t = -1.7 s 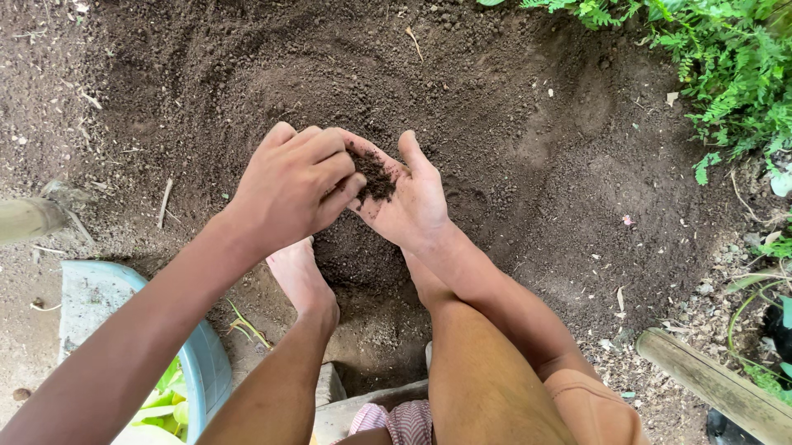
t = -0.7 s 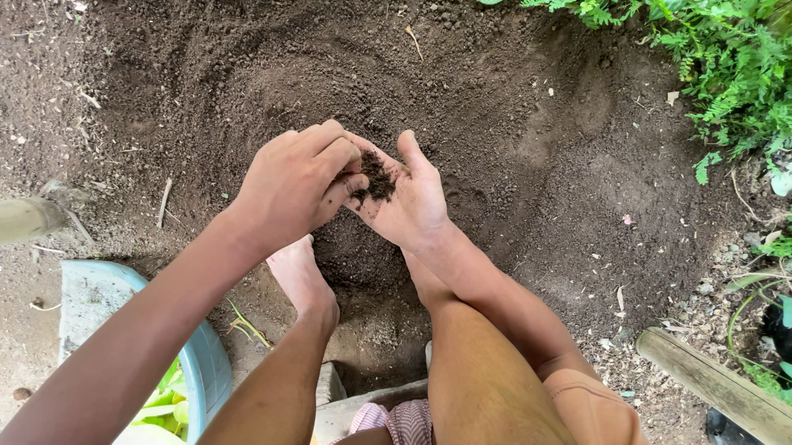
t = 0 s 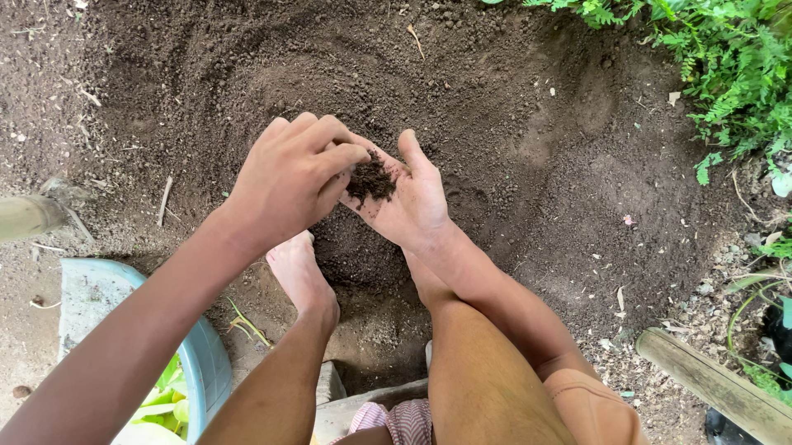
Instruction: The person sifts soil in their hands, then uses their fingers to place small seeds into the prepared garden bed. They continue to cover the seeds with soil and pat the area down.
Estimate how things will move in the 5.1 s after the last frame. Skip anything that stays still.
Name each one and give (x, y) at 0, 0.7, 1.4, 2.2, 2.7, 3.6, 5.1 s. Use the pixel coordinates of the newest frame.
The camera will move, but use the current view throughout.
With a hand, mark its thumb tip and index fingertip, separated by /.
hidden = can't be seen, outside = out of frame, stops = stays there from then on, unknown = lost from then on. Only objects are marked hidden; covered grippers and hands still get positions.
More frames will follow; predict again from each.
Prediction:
left hand: (350, 177)/(363, 158) (367, 171)/(359, 162) (354, 192)/(361, 175) (348, 177)/(360, 161) (352, 165)/(365, 147) (356, 204)/(360, 186) (353, 175)/(347, 158)

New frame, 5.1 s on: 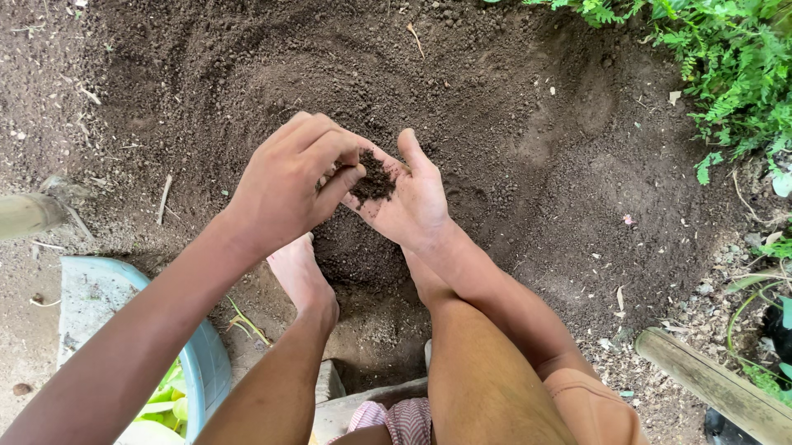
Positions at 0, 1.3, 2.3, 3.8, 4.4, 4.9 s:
left hand: (355, 175)/(350, 158) (354, 183)/(358, 172) (347, 164)/(342, 158) (374, 208)/(380, 189) (367, 187)/(369, 173) (373, 205)/(376, 191)

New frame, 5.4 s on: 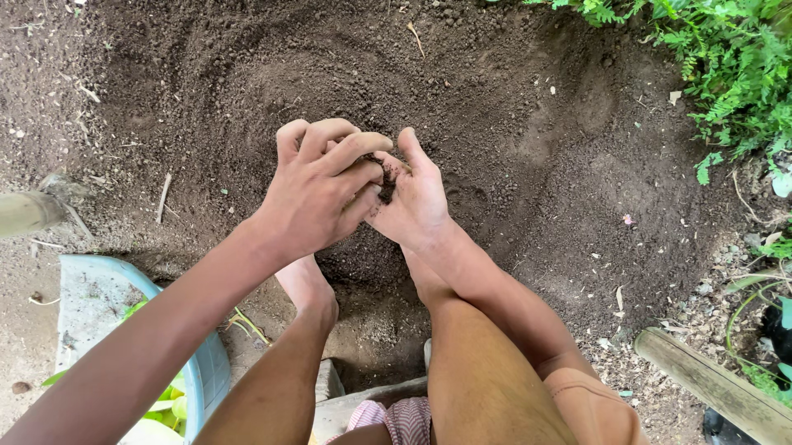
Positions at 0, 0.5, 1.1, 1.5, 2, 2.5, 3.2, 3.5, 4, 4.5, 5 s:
left hand: (375, 194)/(372, 177) (369, 193)/(367, 180) (362, 193)/(367, 183) (355, 193)/(367, 180) (353, 195)/(363, 176) (360, 193)/(355, 182) (250, 114)/(241, 95) (344, 221)/(285, 170) (310, 179)/(309, 172) (293, 196)/(266, 168) (237, 164)/(209, 143)
right hand: (410, 128)/(347, 144) (411, 131)/(350, 141) (412, 130)/(346, 141) (411, 130)/(348, 140) (411, 122)/(347, 132) (408, 127)/(344, 135) (363, 124)/(368, 102) (371, 192)/(386, 129) (359, 193)/(339, 165) (371, 203)/(362, 175) (313, 272)/(271, 252)

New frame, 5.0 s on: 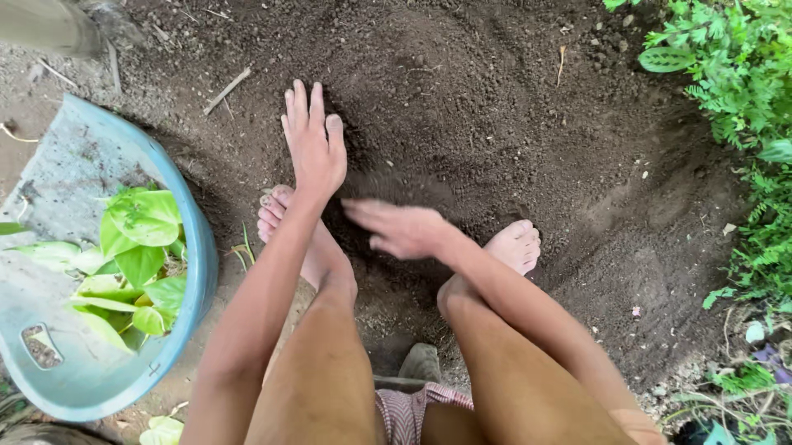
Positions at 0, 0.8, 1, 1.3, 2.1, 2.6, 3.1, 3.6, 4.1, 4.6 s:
left hand: (338, 103)/(317, 66) (307, 100)/(275, 65) (339, 104)/(311, 69) (372, 119)/(358, 87) (410, 109)/(404, 115) (411, 120)/(409, 128) (427, 103)/(425, 93) (416, 57)/(419, 52) (409, 87)/(415, 81) (353, 94)/(361, 88)
right hand: (357, 245)/(326, 207) (371, 205)/(350, 167) (470, 161)/(477, 123) (456, 147)/(471, 110) (465, 173)/(464, 157) (466, 182)/(467, 164) (465, 182)/(467, 164) (464, 173)/(465, 158) (472, 168)/(476, 153) (467, 181)/(468, 166)

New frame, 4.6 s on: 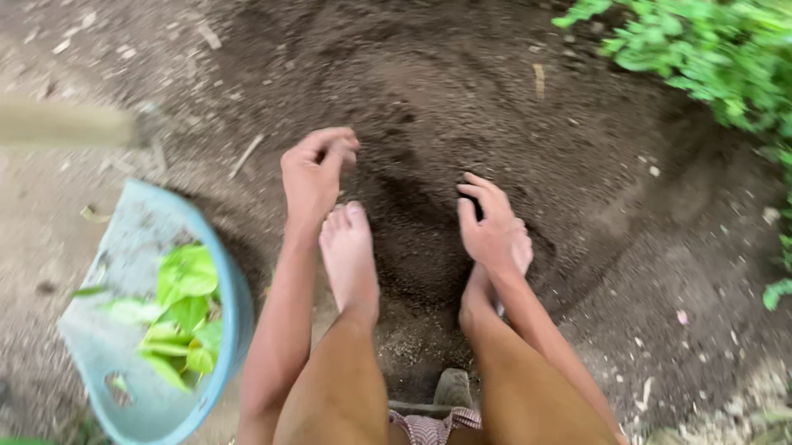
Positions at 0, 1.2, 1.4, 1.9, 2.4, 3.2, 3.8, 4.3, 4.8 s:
left hand: (340, 140)/(347, 133) (209, 183)/(205, 174) (187, 251)/(156, 228) (415, 113)/(419, 92) (386, 104)/(389, 99) (411, 124)/(409, 110) (390, 120)/(390, 121) (391, 134)/(389, 113) (386, 142)/(390, 114)

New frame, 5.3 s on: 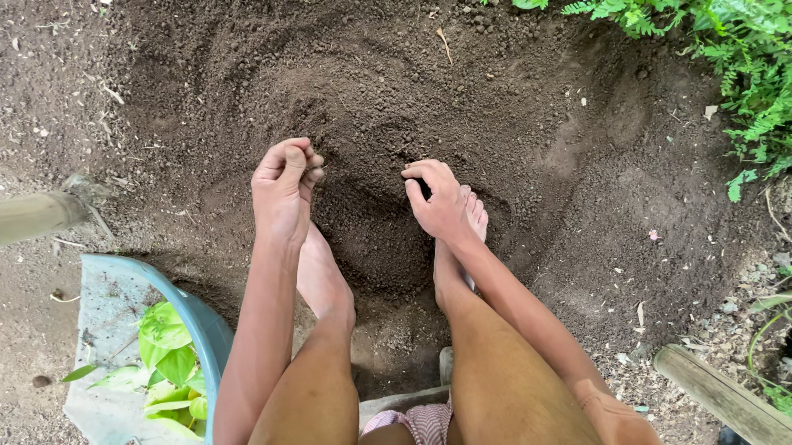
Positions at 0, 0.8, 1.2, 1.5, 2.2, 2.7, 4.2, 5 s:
left hand: (295, 141)/(305, 140) (309, 142)/(308, 132) (163, 207)/(179, 198) (308, 232)/(301, 219) (307, 138)/(302, 125) (317, 136)/(316, 123) (305, 123)/(312, 149) (333, 190)/(301, 167)
right hand: (406, 177)/(404, 168) (408, 176)/(404, 166) (410, 178)/(406, 169) (412, 179)/(408, 170) (404, 175)/(401, 166) (403, 174)/(401, 168) (349, 130)/(342, 112) (377, 125)/(379, 129)

